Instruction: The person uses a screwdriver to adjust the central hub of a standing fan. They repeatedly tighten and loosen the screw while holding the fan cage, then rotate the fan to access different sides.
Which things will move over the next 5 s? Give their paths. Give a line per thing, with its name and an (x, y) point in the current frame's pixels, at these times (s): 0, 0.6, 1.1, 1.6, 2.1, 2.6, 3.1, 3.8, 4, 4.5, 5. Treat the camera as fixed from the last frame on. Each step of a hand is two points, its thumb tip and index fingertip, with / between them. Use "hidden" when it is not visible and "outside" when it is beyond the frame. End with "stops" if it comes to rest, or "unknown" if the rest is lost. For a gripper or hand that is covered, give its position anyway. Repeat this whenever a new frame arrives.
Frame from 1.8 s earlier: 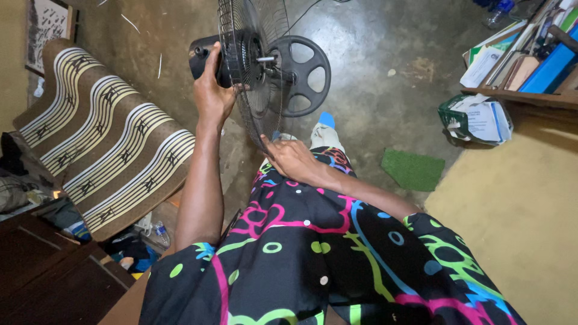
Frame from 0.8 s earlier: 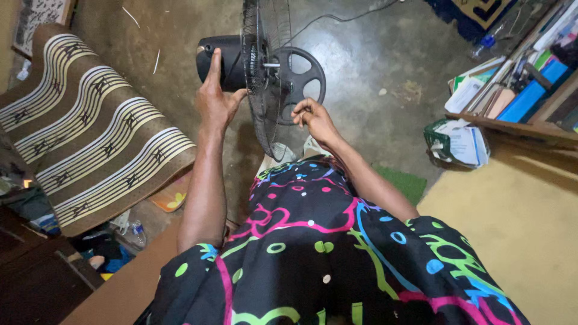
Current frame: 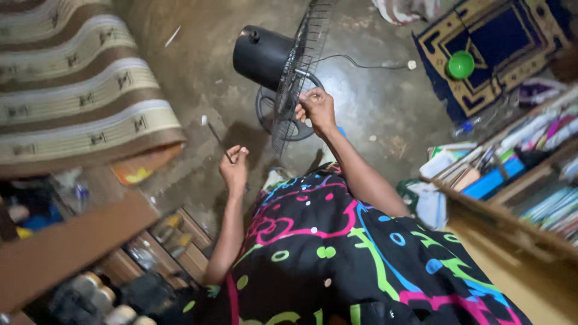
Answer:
black standing fan with wire cage: (291, 72) (288, 50) (281, 42) (286, 36) (286, 35) (281, 42) (279, 53) stops
long screwdriver with dark handle: (219, 143) (249, 159) (272, 173) (270, 170) (275, 168) (306, 125) (297, 103) (305, 101) stops
left hand: (243, 152)/(238, 149) (267, 159)/(263, 160) (288, 172)/(285, 172) (286, 172)/(283, 172) (289, 168)/(285, 168) (309, 151)/(306, 135) (311, 124)/(299, 112) (320, 115)/(306, 106) (322, 116)/(308, 107) (321, 113)/(308, 105) (325, 107)/(315, 103)
right hand: (301, 96)/(305, 98) (291, 76)/(291, 75) (283, 59)/(283, 61) (287, 57)/(286, 57) (286, 57)/(287, 59) (284, 66)/(282, 67) (283, 74)/(283, 75) stops

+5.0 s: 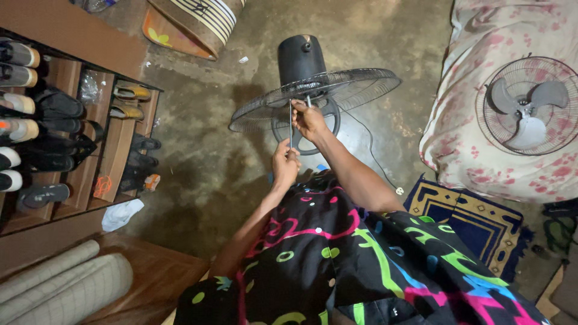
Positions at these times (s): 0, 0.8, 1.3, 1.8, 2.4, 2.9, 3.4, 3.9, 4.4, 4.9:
long screwdriver with dark handle: (291, 130) (291, 135) (290, 148) (287, 141) (289, 139) (288, 139) (286, 137) (287, 137) (283, 138) (279, 146)
left hand: (294, 150)/(291, 140) (295, 149)/(291, 137) (291, 159)/(297, 156) (291, 159)/(289, 154) (296, 160)/(288, 155) (285, 156)/(287, 151) (289, 156)/(283, 149) (287, 155)/(282, 146) (282, 157)/(277, 148) (277, 165)/(271, 155)

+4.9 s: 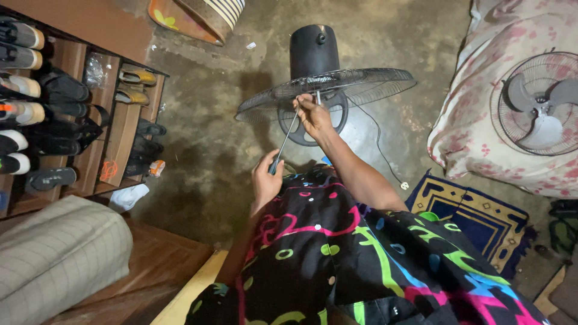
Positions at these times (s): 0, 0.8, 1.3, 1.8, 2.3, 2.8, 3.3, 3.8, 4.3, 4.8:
black standing fan with wire cage: (317, 81) (315, 83) (322, 80) (322, 79) (327, 75) (329, 74) (329, 72) (328, 73) (328, 71) (325, 75)
long screwdriver with dark handle: (284, 142) (249, 132) (268, 144) (225, 95) (245, 76) (246, 73) (254, 76) (243, 72) (242, 73) (268, 100)
left hand: (281, 162)/(276, 151) (257, 153)/(252, 152) (268, 161)/(268, 160) (249, 122)/(230, 99) (247, 102)/(246, 97) (247, 98)/(247, 93) (250, 98)/(247, 95) (253, 98)/(247, 95) (253, 97)/(247, 94) (259, 147)/(259, 146)
right hand: (302, 99)/(303, 97) (304, 99)/(303, 97) (305, 96)/(304, 94) (307, 94)/(307, 92) (309, 90)/(310, 90) stops

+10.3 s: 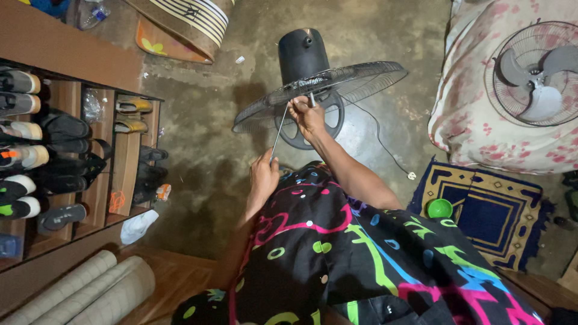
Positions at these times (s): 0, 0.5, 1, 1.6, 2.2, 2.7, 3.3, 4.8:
long screwdriver with dark handle: (279, 135) (280, 134) (279, 133) (278, 135) (278, 135) (278, 138) (281, 136) (291, 136)
left hand: (275, 159)/(273, 148) (274, 159)/(272, 148) (273, 159)/(270, 147) (273, 158)/(270, 148) (272, 162)/(270, 150) (275, 161)/(271, 149) (279, 159)/(276, 148) (294, 159)/(293, 147)

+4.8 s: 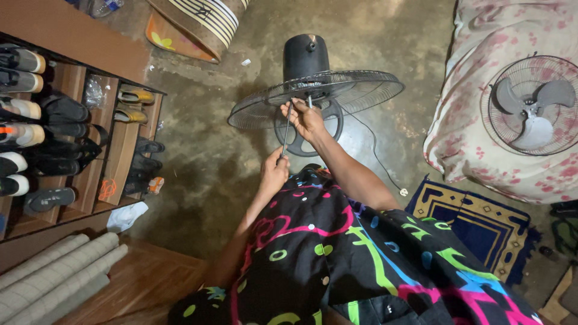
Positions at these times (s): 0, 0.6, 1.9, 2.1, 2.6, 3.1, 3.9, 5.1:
right hand: (297, 100)/(292, 100) (296, 101)/(292, 101) (295, 97)/(291, 98) (299, 101)/(295, 101) (369, 103)/(390, 100) (389, 88)/(384, 87) (383, 89)/(377, 91) (378, 100)/(383, 95)

